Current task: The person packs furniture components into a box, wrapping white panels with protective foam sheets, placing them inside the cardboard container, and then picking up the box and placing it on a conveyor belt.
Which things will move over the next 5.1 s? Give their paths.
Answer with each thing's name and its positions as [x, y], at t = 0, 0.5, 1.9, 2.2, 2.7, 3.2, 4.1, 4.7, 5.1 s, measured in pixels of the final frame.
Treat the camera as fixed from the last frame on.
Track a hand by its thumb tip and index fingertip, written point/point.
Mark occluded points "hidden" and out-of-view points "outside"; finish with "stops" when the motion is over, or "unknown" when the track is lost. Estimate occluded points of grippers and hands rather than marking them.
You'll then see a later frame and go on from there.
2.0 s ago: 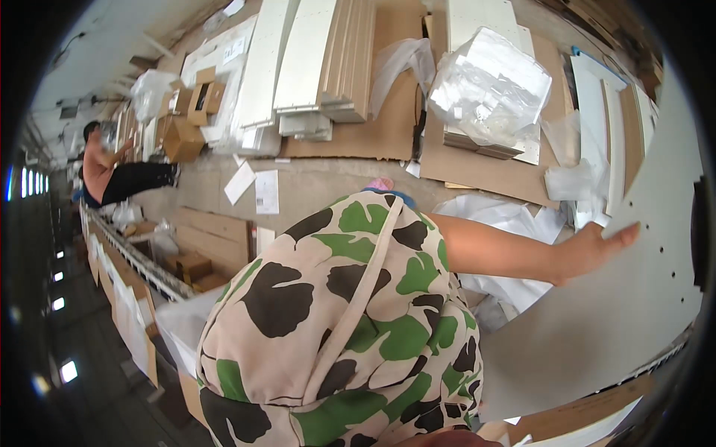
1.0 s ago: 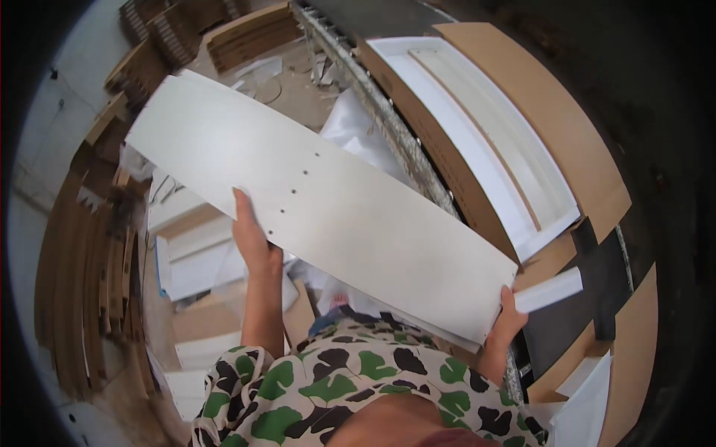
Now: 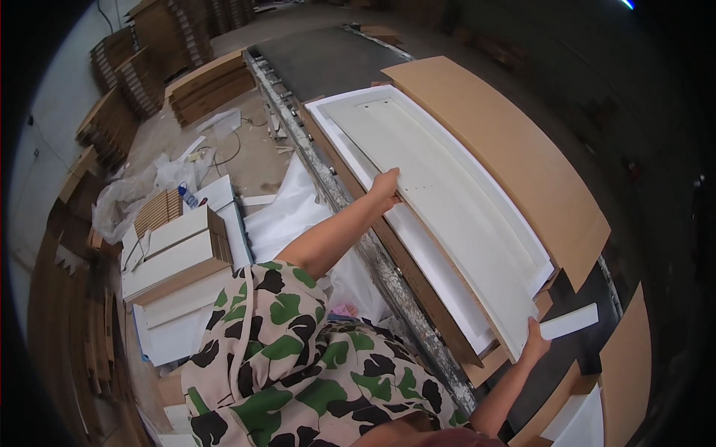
long white drilled panels: [442, 207] [423, 212] [421, 235] stops
small white foam strip: [568, 322] [538, 298] [497, 343] [493, 343] [494, 338] hidden hidden hidden hidden
translucent foam wrapping sheet: [352, 279] [352, 279] [352, 279] [352, 279] [352, 279] [352, 279] [352, 279] [352, 279] [318, 355]
left hand: [399, 167]/[402, 172] [391, 168]/[392, 174] [444, 300]/[464, 288] [459, 359]/[466, 358] [452, 336]/[458, 335] [317, 209]/[322, 208] [287, 384]/[288, 383] outside/[343, 443] outside/[345, 446]
right hand: [532, 318]/[539, 318] [507, 307]/[524, 303] [490, 351]/[508, 338] [487, 350]/[505, 340] [481, 349]/[489, 342] [471, 322]/[477, 311] [377, 379]/[379, 375] [344, 395]/[345, 393] [322, 365]/[322, 363]

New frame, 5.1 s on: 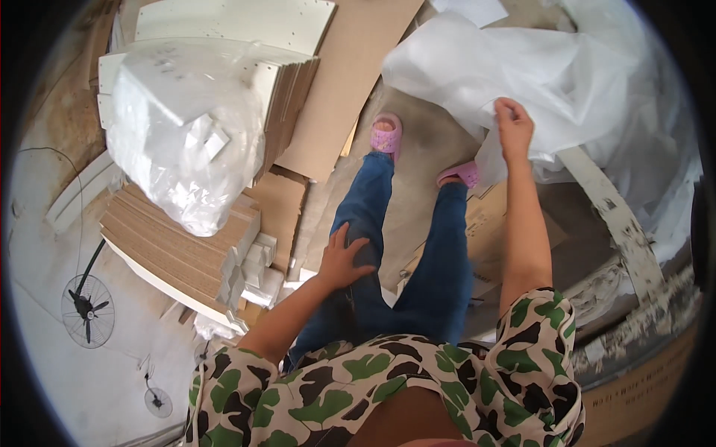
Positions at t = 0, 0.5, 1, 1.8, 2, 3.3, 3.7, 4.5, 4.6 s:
translucent foam wrapping sheet: [492, 78] [602, 86] [649, 126] [583, 93] [622, 112] hidden [597, 93] [677, 243] [676, 247]
left hand: [371, 264]/[369, 237] [580, 176]/[519, 75] unknown

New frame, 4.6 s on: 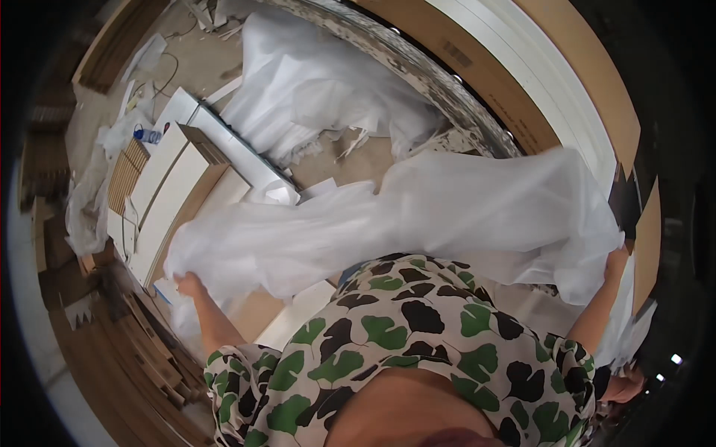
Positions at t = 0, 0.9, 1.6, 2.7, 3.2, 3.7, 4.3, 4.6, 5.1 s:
translucent foam wrapping sheet: [397, 218] [507, 244] [553, 132] [546, 156] [556, 128] [564, 101] [528, 109] [541, 96] [522, 137]
left hand: [193, 272]/[180, 272] [305, 82]/[296, 58] outside [526, 89]/[548, 93] outside [506, 28]/[509, 21] [481, 65]/[473, 46] [395, 25]/[393, 25] outside
right hand: [616, 243]/[618, 236] [615, 291]/[611, 285] [628, 277]/[630, 274] [604, 275]/[607, 276] [595, 272]/[598, 274] [609, 203]/[619, 198] [603, 271]/[609, 281] [599, 285]/[596, 292] [613, 276]/[618, 283]

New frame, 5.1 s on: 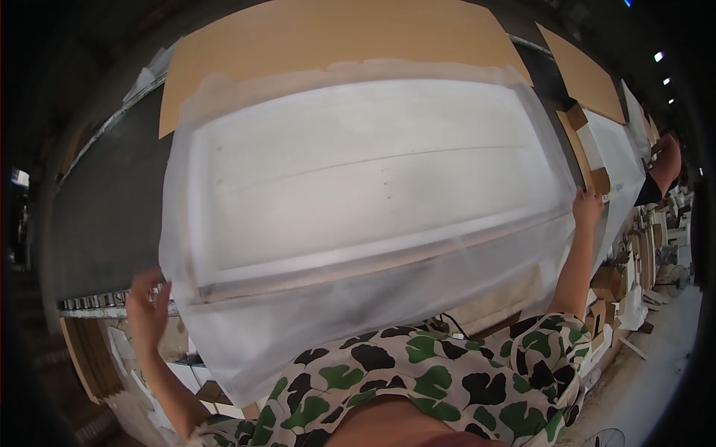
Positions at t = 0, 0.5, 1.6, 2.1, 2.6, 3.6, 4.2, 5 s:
translucent foam wrapping sheet: [375, 212] [381, 189] [354, 205] [325, 213] stops
left hand: [168, 287]/[162, 275] [234, 177]/[214, 167] [236, 171]/[230, 172] [188, 294]/[185, 282] [279, 432]/[282, 430] [224, 399]/[232, 400] [162, 380]/[167, 382] [113, 380]/[117, 381]
right hand: [577, 189]/[587, 185] [504, 144]/[511, 133] [499, 133]/[502, 127] [422, 146]/[415, 131] [209, 323]/[194, 316] [144, 322]/[143, 318] [112, 326]/[113, 324] [79, 334]/[79, 333]

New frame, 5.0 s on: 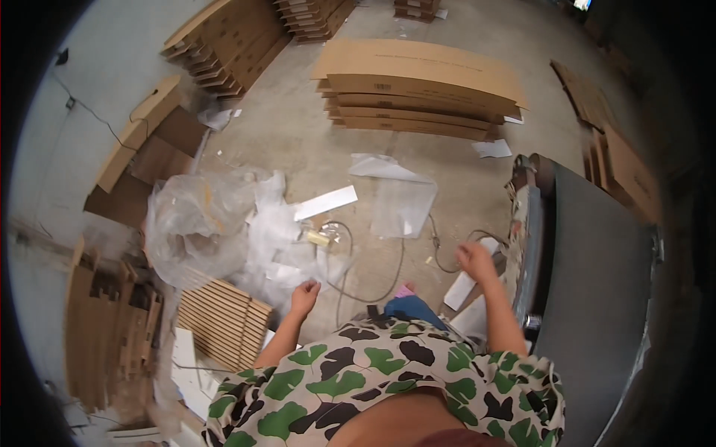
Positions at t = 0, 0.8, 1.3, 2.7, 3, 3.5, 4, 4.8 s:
printed cardboard box with foam lining: [420, 69] [415, 59] [413, 29] [472, 29] [500, 25] [607, 152] outside outside
printed cardboard box: [414, 103] [414, 103] [414, 103] [398, 91] [391, 78] [459, 77] [455, 55] [459, 29]
left hand: [321, 291]/[320, 292] [397, 134]/[395, 138] [407, 103]/[409, 94] [315, 77]/[316, 82] [345, 68]/[348, 72] [425, 59]/[426, 62] [429, 43]/[430, 47] [420, 26]/[427, 30]
right hand: [457, 256]/[461, 249] [442, 100]/[442, 93] [460, 38]/[466, 38] [516, 28]/[521, 29] [562, 35]/[572, 33] [660, 204]/[671, 202] [484, 126]/[476, 135] [492, 64]/[479, 58]

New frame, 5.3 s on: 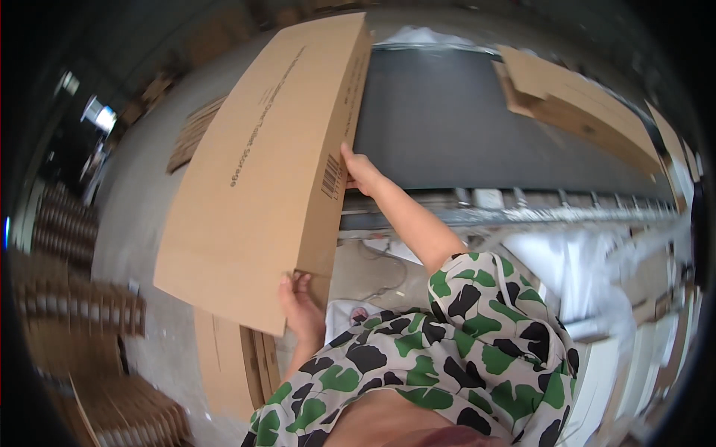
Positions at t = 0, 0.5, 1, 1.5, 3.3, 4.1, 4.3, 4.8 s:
printed cardboard box with foam lining: [582, 106] [582, 106] [582, 106] [602, 124] [642, 165] [646, 170] [647, 174] [658, 187]
printed cardboard box: [280, 168] [443, 152] [335, 92] [335, 92] [335, 92] hidden hidden hidden
left hand: [284, 284]/[292, 274] [473, 206]/[479, 204] [598, 154]/[594, 144] [612, 144]/[607, 138] [626, 89]/[627, 79] [627, 184]/[619, 186] [624, 181]/[617, 184] [662, 181]/[659, 179]
right hand: [340, 153]/[335, 163] [546, 335]/[542, 336] [530, 346]/[527, 348] [588, 343]/[584, 345] [656, 194]/[655, 193] [648, 189]/[647, 193] [652, 187]/[650, 189] [626, 339]/[621, 342]

